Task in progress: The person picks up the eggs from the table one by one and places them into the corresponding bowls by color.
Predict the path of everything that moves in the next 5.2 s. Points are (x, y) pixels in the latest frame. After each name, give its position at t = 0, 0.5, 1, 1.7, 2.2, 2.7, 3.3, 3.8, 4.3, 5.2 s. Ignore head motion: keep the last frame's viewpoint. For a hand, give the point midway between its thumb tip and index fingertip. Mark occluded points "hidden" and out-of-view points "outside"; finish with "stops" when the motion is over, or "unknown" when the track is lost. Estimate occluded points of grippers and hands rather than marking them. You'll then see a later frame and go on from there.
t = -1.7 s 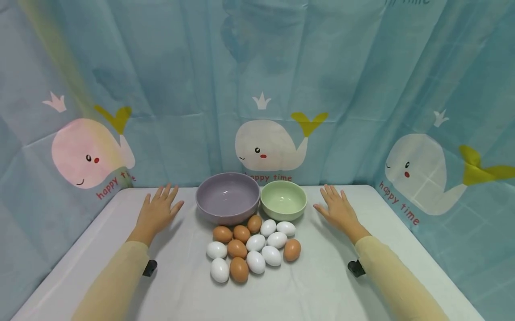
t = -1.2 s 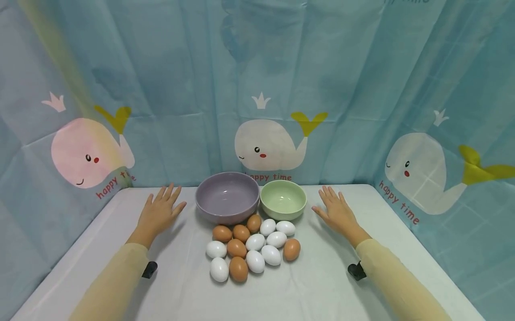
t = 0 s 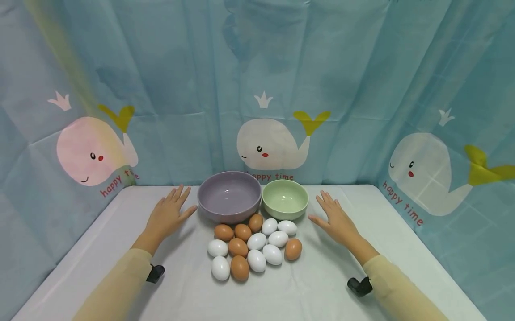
right hand: (309, 208) (307, 209) (308, 211) (305, 215) (303, 217) (297, 222) (291, 225) (289, 226) stops

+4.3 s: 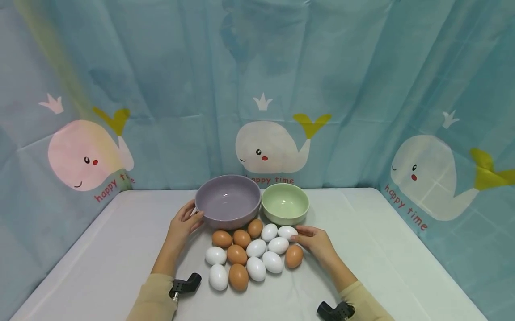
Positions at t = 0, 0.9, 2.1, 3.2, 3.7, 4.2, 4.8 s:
right hand: (289, 234) (287, 233) (287, 233) (289, 228) (289, 229) (288, 228) (283, 224)

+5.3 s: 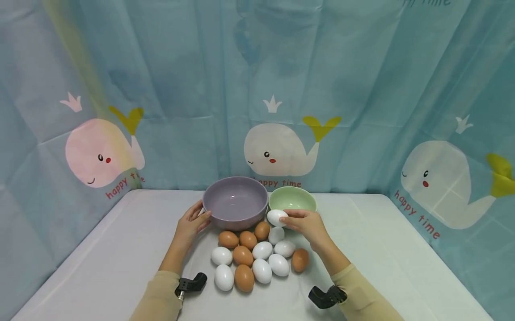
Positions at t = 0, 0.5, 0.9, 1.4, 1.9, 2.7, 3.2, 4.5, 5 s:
white egg: (278, 218) (266, 205) (261, 201) (251, 198) (246, 197) (231, 203) (231, 208) stops
right hand: (277, 215) (267, 205) (261, 200) (253, 197) (244, 198) (229, 204) (228, 209) (229, 215) (229, 215)

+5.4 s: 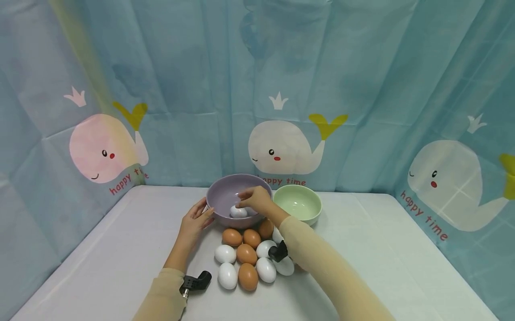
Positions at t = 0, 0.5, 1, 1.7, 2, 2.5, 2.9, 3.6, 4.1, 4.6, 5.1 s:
right hand: (230, 202) (245, 199) (273, 215) (296, 234) (302, 240) (303, 248) (302, 252) (301, 255) stops

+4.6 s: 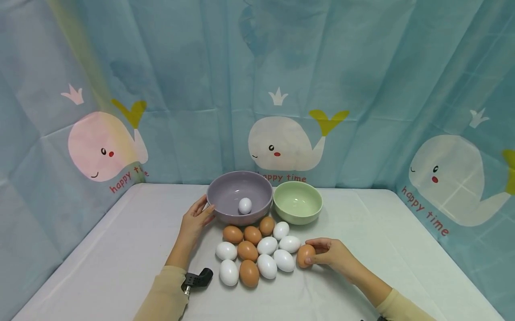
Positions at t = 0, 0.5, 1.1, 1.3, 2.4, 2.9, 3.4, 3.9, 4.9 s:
brown egg: (306, 256) (306, 256) (309, 252) (311, 244) (307, 208) (299, 202) (295, 199) (293, 199) (292, 202)
right hand: (301, 254) (301, 254) (304, 249) (307, 241) (303, 203) (295, 197) (291, 194) (289, 194) (284, 199)

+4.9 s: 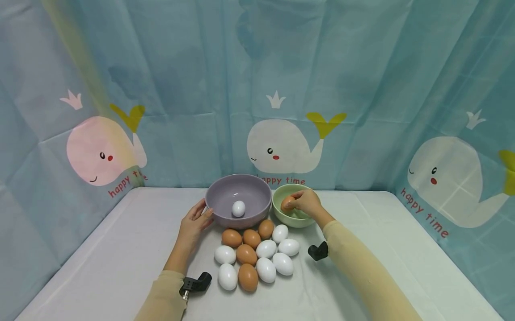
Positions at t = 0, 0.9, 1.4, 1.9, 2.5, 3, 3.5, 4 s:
right hand: (283, 202) (284, 204) (284, 204) (288, 198) (291, 210) (295, 223) (295, 230) (293, 238)

